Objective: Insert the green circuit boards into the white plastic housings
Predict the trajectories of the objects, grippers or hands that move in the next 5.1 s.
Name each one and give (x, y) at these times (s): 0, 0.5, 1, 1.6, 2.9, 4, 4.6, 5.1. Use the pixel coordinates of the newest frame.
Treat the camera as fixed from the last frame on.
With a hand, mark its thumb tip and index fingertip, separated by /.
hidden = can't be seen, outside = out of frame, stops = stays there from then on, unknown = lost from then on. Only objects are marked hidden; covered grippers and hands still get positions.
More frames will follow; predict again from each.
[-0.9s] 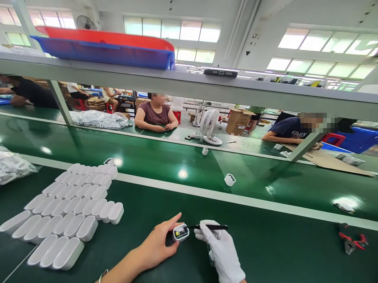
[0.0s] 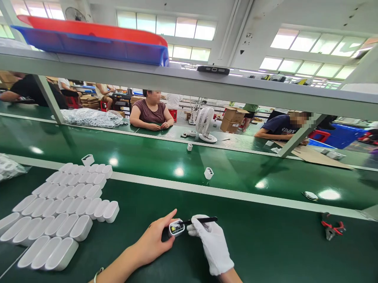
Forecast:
white plastic housing: (177, 228) (177, 228) (179, 233) (180, 238) (186, 241) (193, 272) (187, 257) (188, 265)
black tweezers: (201, 221) (214, 212) (210, 219) stops
left hand: (172, 236)/(177, 207) (175, 236)/(179, 217) (173, 219)/(175, 230) (176, 224)/(178, 230) (179, 248)/(182, 224) (175, 268)/(184, 264) (182, 265)/(187, 240) (178, 263)/(185, 251)
right hand: (191, 216)/(192, 218) (212, 222)/(204, 216) (181, 244)/(179, 219) (182, 245)/(177, 222) (187, 246)/(184, 226) (190, 255)/(185, 238) (191, 260)/(189, 230) (191, 259)/(185, 242)

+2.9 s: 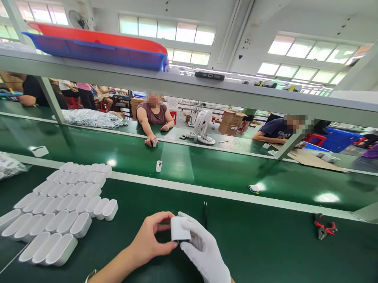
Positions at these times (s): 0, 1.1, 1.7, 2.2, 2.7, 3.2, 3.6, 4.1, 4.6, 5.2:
white plastic housing: (180, 229) (185, 252) (181, 241) (180, 243) (177, 246) (200, 194) (203, 188) (206, 180) stops
white plastic housing: (110, 209) (110, 209) (110, 209) (110, 209) (110, 209) (110, 209) (110, 209) (149, 208) (156, 214) (167, 225)
green circuit board with white pad: (254, 189) (254, 189) (254, 189) (254, 189) (254, 189) (254, 189) (254, 189) (181, 183) (182, 236) (183, 236)
left hand: (175, 244)/(179, 221) (171, 260)/(180, 257) (177, 259)/(183, 235) (174, 256)/(181, 245) (170, 259)/(181, 250) (147, 211)/(146, 200) (121, 206)/(130, 198) (146, 212)/(147, 186) (153, 222)/(155, 193) (164, 231)/(170, 214)
right hand: (183, 241)/(180, 223) (186, 251)/(181, 235) (187, 255)/(185, 226) (186, 253)/(181, 237) (190, 254)/(186, 240) (199, 194)/(198, 193) (212, 177)/(217, 171) (183, 183)/(184, 181) (180, 242)/(183, 230) (187, 245)/(183, 233)

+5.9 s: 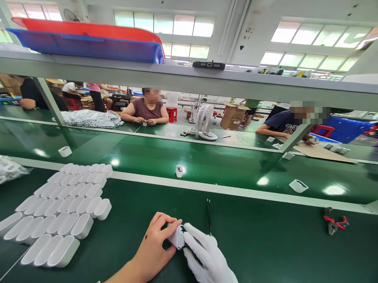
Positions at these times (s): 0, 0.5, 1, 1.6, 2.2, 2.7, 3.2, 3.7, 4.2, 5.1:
white plastic housing: (177, 237) (188, 247) (187, 246) (182, 241) stops
green circuit board with white pad: (183, 237) (198, 254) (190, 253) (185, 244) (182, 238) (182, 238) (181, 238) (182, 238) (182, 239) (181, 241)
black tweezers: (209, 215) (209, 215) (209, 215) (209, 215) (215, 226) (206, 234) (206, 229) (205, 229) (202, 229) (225, 219)
left hand: (168, 239)/(182, 221) outside/(192, 227) (185, 257)/(186, 234) (181, 243)/(182, 234) (178, 250)/(187, 236) (177, 249)/(186, 241) (177, 248)/(185, 239) (177, 250)/(186, 241) (177, 248)/(186, 242) (178, 250)/(185, 239)
right hand: (191, 249)/(181, 233) (187, 266)/(181, 236) (184, 251)/(186, 250) (205, 221)/(213, 239) (211, 218)/(207, 203) (205, 226)/(195, 231) (200, 222)/(201, 224) (194, 221)/(193, 225) (194, 222)/(195, 226) (229, 226)/(220, 224)

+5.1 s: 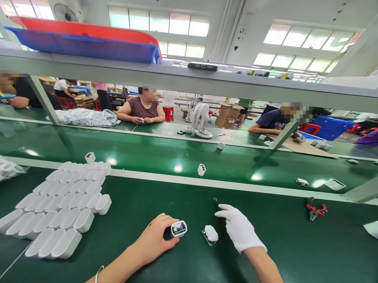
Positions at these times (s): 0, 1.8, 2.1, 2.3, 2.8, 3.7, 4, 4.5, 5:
white plastic housing: (178, 229) hidden (204, 171) (202, 169) (175, 166) stops
green circuit board with white pad: (178, 229) hidden hidden (202, 167) (175, 165) stops
white plastic housing: (103, 204) (103, 204) (103, 204) (103, 204) (126, 209) (164, 218) (169, 224) (171, 230) (172, 231)
green circuit board with white pad: (210, 234) (210, 234) (210, 234) (210, 234) (204, 230) (192, 224) (189, 221) (179, 231) (180, 231)

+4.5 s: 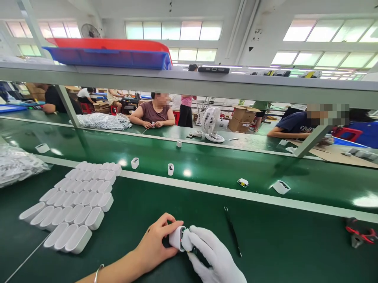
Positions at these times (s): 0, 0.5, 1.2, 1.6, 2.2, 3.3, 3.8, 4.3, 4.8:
white plastic housing: (178, 238) (178, 238) (178, 239) (178, 239) (178, 239) (185, 257) (187, 245) (156, 199) (163, 203)
green circuit board with white pad: (186, 240) (186, 240) (186, 240) (184, 241) (185, 242) (196, 261) (189, 253) (157, 199) (164, 203)
green circuit board with white pad: (243, 182) (243, 182) (243, 182) (243, 182) (243, 182) (243, 182) (243, 182) (243, 182) (171, 175)
left hand: (172, 245)/(184, 226) (171, 244)/(184, 226) (172, 243)/(185, 225) (172, 242)/(185, 225) (174, 243)/(185, 226) (181, 261)/(193, 243) (188, 266)/(189, 229) (155, 197)/(160, 201) (162, 203)/(166, 205)
right hand: (194, 247)/(183, 232) (193, 250)/(182, 232) (195, 247)/(185, 238) (194, 249)/(184, 240) (195, 251)/(185, 239) (192, 268)/(183, 245) (183, 248)/(186, 243) (164, 173)/(170, 164) (173, 177)/(170, 173)

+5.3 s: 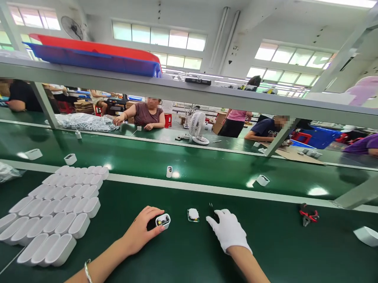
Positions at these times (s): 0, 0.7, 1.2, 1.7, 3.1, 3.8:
white plastic housing: (163, 221) (171, 239) stops
green circuit board with white pad: (163, 221) (171, 239) stops
black tweezers: (213, 210) hidden hidden (181, 231) (178, 232) hidden
left hand: (162, 225)/(166, 214) (168, 251)/(173, 219) (168, 250)/(175, 234) (169, 250)/(173, 237) (170, 251)/(173, 239) (170, 251)/(174, 236)
right hand: (211, 212)/(212, 211) (187, 227)/(178, 227) (190, 229)/(178, 229) (200, 232)/(185, 227) (198, 230)/(182, 228) (185, 229)/(178, 231)

